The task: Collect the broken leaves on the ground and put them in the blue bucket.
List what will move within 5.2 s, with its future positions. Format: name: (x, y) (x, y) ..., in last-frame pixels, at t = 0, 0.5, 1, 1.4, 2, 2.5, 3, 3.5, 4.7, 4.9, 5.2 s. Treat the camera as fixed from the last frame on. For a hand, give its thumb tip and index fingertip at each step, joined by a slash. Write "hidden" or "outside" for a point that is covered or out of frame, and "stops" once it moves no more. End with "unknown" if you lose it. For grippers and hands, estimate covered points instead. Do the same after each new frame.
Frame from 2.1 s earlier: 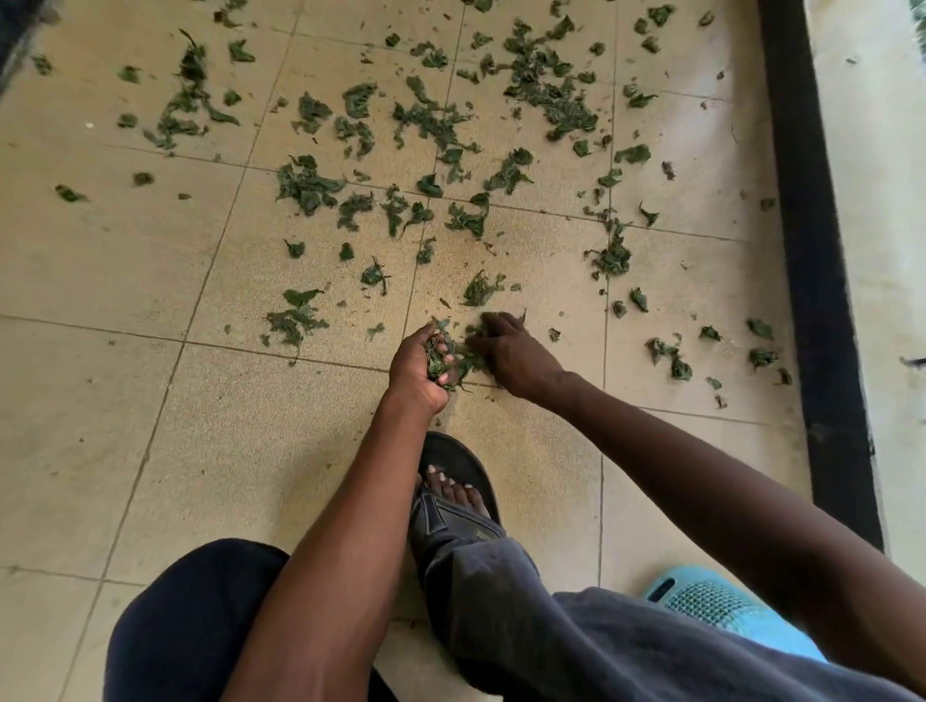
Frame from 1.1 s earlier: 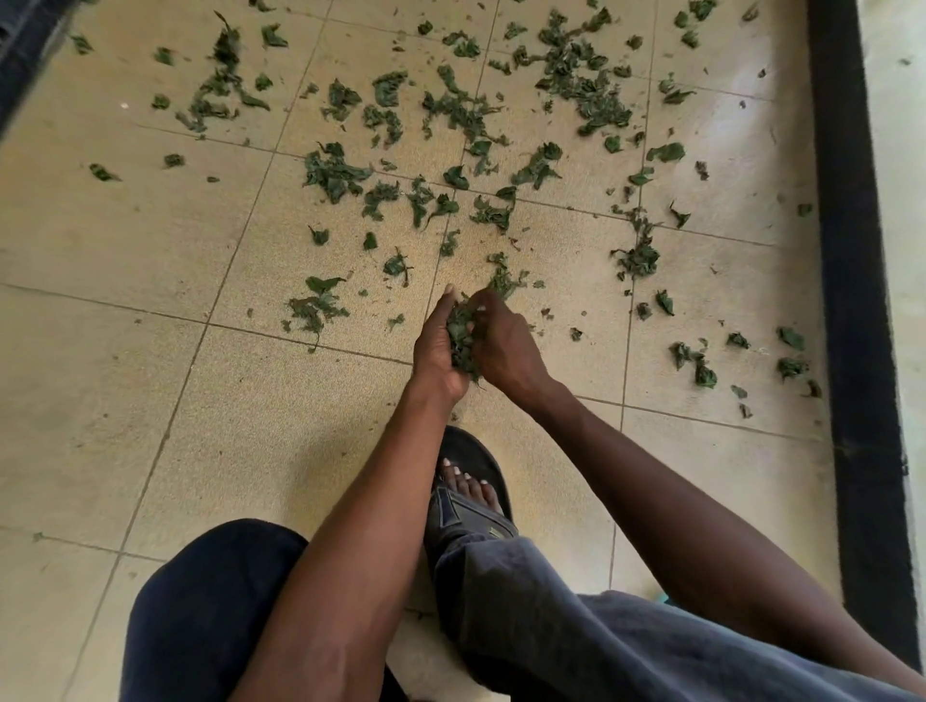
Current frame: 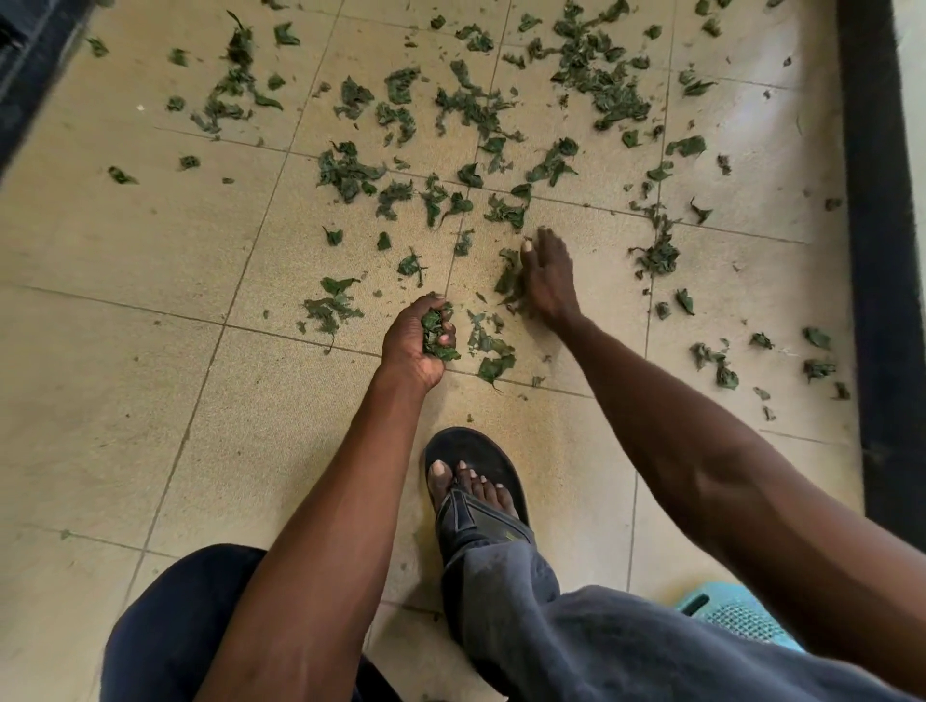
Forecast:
handful of green leaves: (438, 333) (436, 349) (427, 355) (406, 350) (378, 353) (375, 356) (371, 360) (380, 360) (389, 364) (391, 367) (382, 362)
small pile of leaf scraps: (509, 279) (491, 341) (491, 341) (456, 320) (445, 290) (447, 281) (431, 302) (440, 334) (455, 363) (462, 369) (441, 328)
left hand: (448, 305)/(439, 305) (448, 320)/(438, 319) (438, 327)/(428, 327) (415, 323)/(403, 325) (386, 325)/(374, 332) (382, 324)/(375, 329) (378, 328)/(368, 333) (387, 329)/(377, 334) (397, 334)/(388, 337) (398, 336)/(388, 339) (387, 331)/(378, 334)
right hand: (529, 246)/(543, 234) (544, 282)/(562, 268) (553, 359)/(591, 353) (464, 315)/(495, 292) (449, 357)/(452, 311) (435, 297)/(486, 279) (427, 278)/(431, 261) (442, 310)/(434, 295) (480, 372)/(445, 362) (482, 379)/(455, 362) (458, 328)/(440, 319)

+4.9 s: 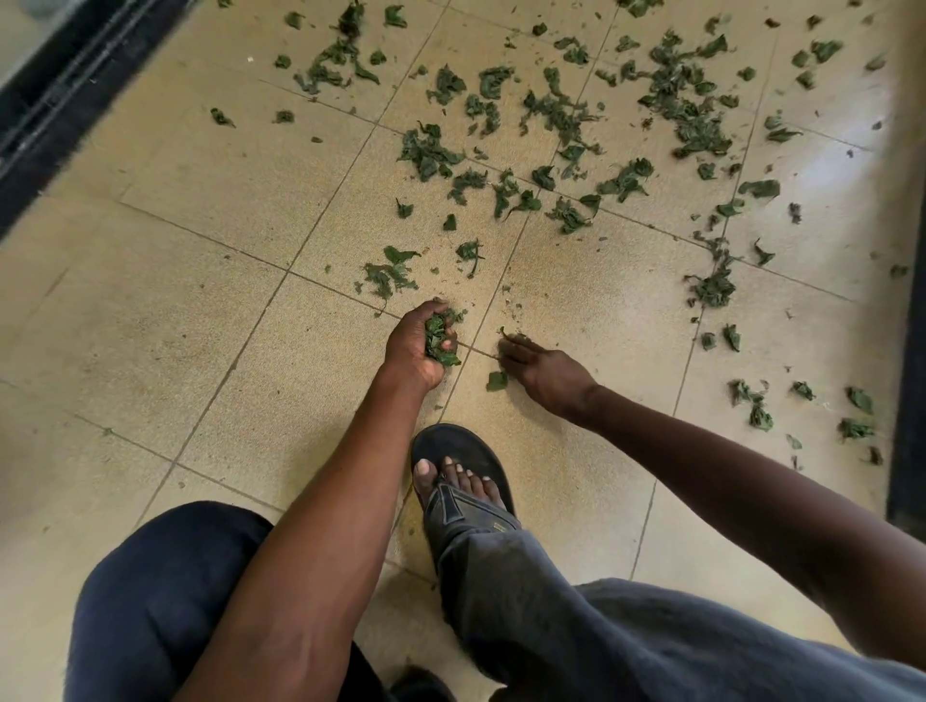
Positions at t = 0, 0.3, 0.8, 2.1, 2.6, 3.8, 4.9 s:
handful of green leaves: (440, 339) (434, 331) (91, 302) outside hidden hidden hidden
small pile of leaf scraps: (505, 355) (494, 311) (116, 253) hidden hidden hidden hidden
bunch of broken green leaves: (389, 272) (389, 272) (389, 272) (389, 272) (389, 272) (300, 274) (380, 278)
left hand: (452, 311)/(443, 311) (444, 304)/(435, 304) (100, 259)/(85, 263) outside (390, 11)/(385, 36) (288, 253)/(290, 249) (372, 250)/(378, 250)
right hand: (521, 369)/(497, 348) (509, 316)/(494, 303) (149, 262)/(112, 243) outside (462, 49)/(456, 36) (359, 298)/(337, 286) (450, 284)/(418, 268)

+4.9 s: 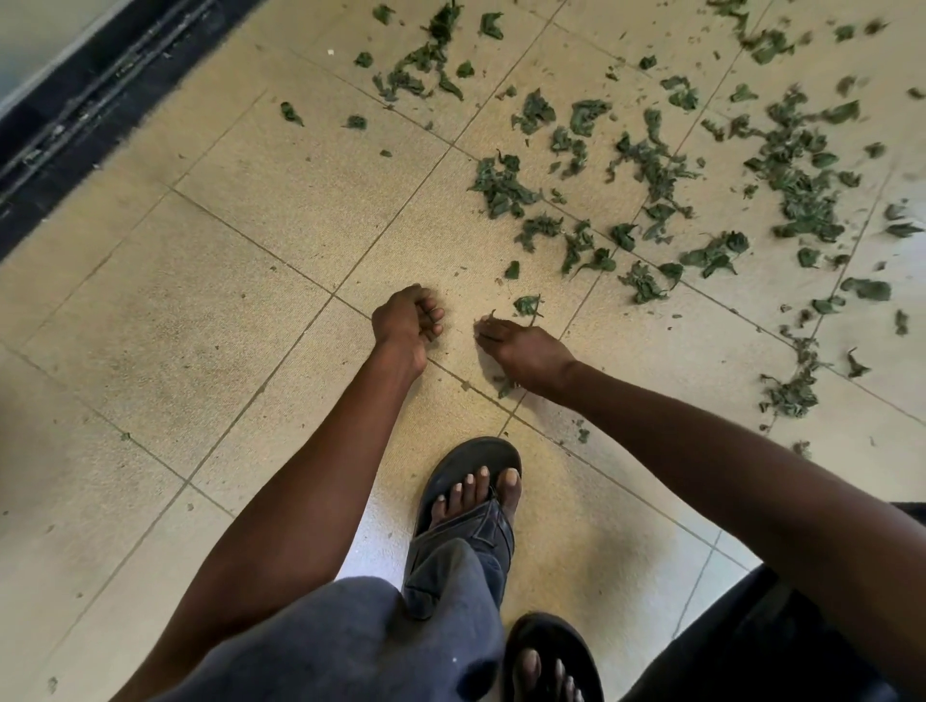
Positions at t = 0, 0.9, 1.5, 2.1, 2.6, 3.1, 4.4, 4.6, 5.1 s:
bunch of broken green leaves: (428, 318) (467, 333) (463, 332) (472, 326) (454, 324) (453, 331) (401, 339) stops
left hand: (427, 294)/(433, 296) (469, 316)/(473, 300) (461, 302)/(470, 314) (478, 286)/(501, 302) (449, 281)/(457, 307) (458, 287)/(460, 303) (404, 309)/(405, 312) (399, 304)/(404, 310) (404, 298)/(417, 305)
right hand: (503, 345)/(472, 321) (482, 311)/(476, 313) (561, 367)/(524, 344) (491, 324)/(468, 317) (498, 306)/(494, 307) (508, 304)/(536, 277) (464, 357)/(521, 334) (480, 304)/(518, 279) (441, 363)/(430, 348)

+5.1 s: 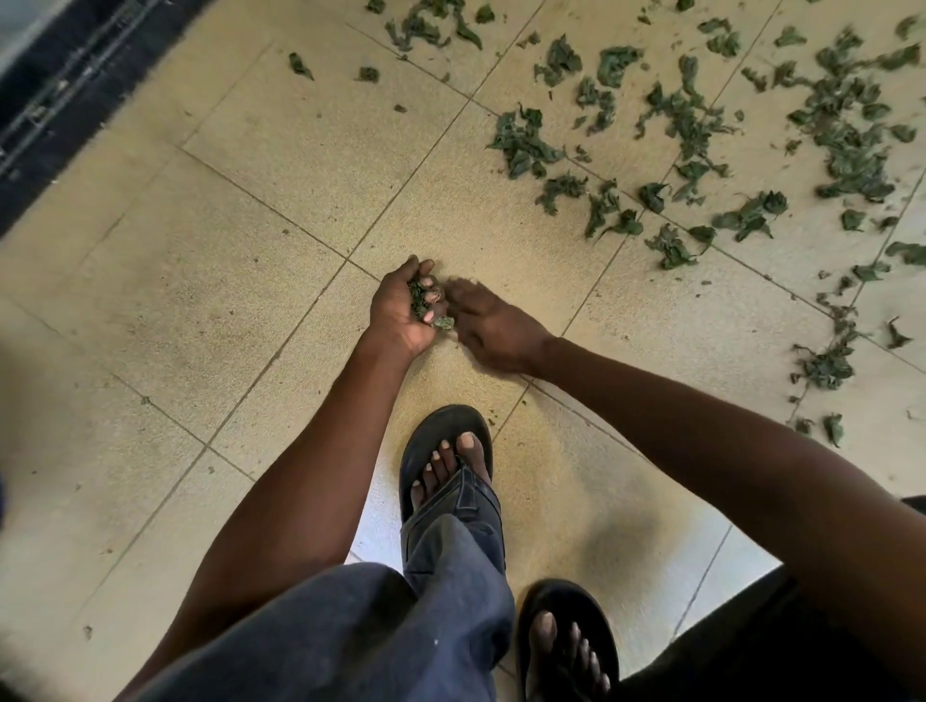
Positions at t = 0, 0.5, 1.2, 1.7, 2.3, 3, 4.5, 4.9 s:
bunch of broken green leaves: (421, 300) (450, 304) (489, 302) (472, 301) (406, 306) (545, 289) (903, 504) (900, 512)
left hand: (420, 261)/(434, 268) (452, 271)/(464, 276) (485, 248)/(510, 273) (469, 254)/(474, 274) (393, 266)/(404, 281) (546, 248)/(556, 268) outside outside
right hand: (458, 330)/(447, 314) (560, 350)/(522, 328) (509, 297)/(484, 297) (511, 266)/(505, 262) (458, 332)/(450, 292) (598, 271)/(595, 259) outside (853, 569)/(867, 551)

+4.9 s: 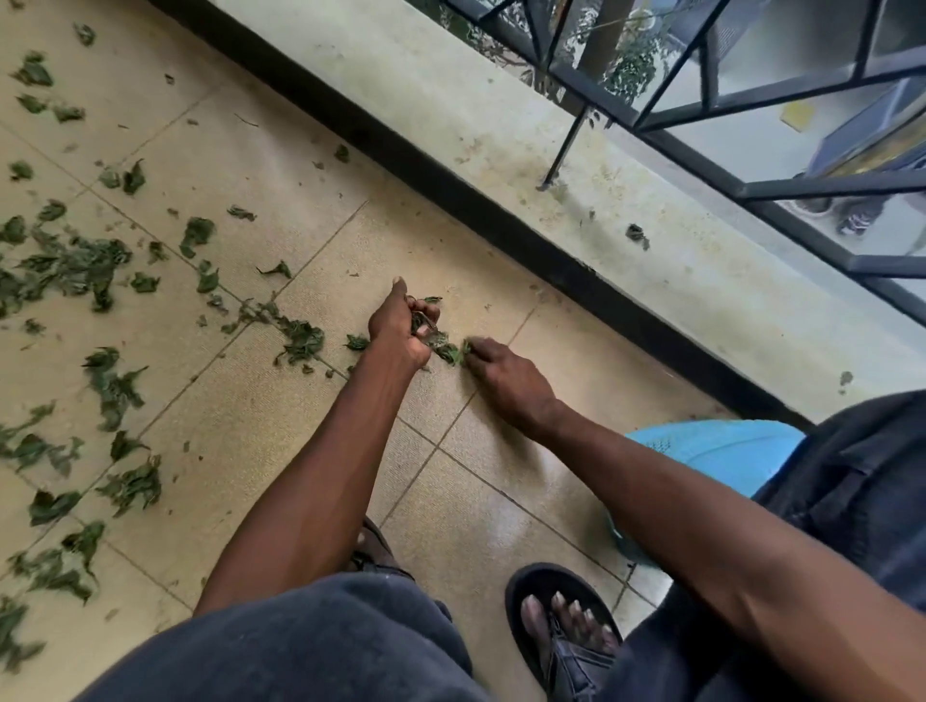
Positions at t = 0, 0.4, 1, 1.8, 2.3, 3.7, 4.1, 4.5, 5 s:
bunch of broken green leaves: (425, 326) (456, 327) (519, 293) (383, 330) (355, 358) (226, 416) (200, 421) (210, 425) (258, 426)
dark green leaf clump: (301, 340) (301, 340) (301, 340) (301, 340) (301, 340) (264, 301) hidden hidden hidden
left hand: (405, 280)/(413, 301) (448, 265)/(475, 298) (526, 251)/(522, 275) (377, 292)/(383, 305) (339, 316)/(349, 333) (198, 376)/(204, 401) (170, 377)/(177, 404) (181, 382)/(188, 407) (236, 384)/(245, 405)
right hand: (474, 364)/(463, 342) (491, 312)/(481, 295) (641, 257)/(656, 218) (447, 269)/(429, 257) (432, 376)/(416, 367) (240, 308)/(249, 298) (175, 316)/(168, 280) (253, 327)/(254, 314) (332, 383)/(316, 378)

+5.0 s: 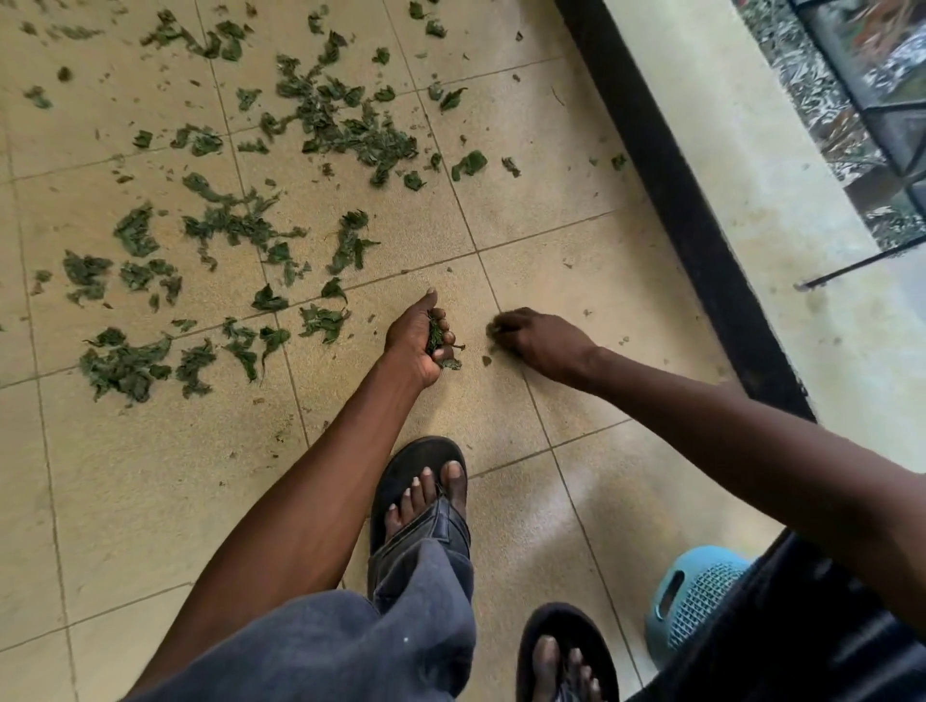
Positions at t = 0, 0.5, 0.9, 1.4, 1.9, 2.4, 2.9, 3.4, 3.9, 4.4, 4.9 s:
bunch of broken green leaves: (437, 337) (459, 325) (483, 313) (482, 313) (458, 324) (395, 341) (381, 355) (288, 356) (257, 357) (258, 380) (68, 425)
elongated green leaf clump: (350, 242) (350, 242) (350, 242) (350, 242) (350, 242) (350, 242) (350, 242) (350, 242) (319, 288) (346, 336) (99, 348)
left hand: (441, 296)/(442, 315) (468, 285)/(484, 306) (490, 293)/(487, 297) (489, 291)/(483, 298) (462, 300)/(456, 307) (396, 316)/(392, 324) (376, 317)/(388, 329) (280, 327)/(277, 333) (244, 329)/(242, 340) (243, 357)/(240, 367) (34, 402)/(36, 410)
right hand: (506, 341)/(491, 329) (471, 332)/(452, 318) (532, 277)/(520, 274) (530, 343)/(540, 316) (532, 337)/(567, 325) (482, 395)/(450, 364) (403, 346)/(374, 334) (309, 315)/(303, 312) (317, 334)/(298, 263) (355, 340)/(338, 335) (83, 378)/(71, 371)

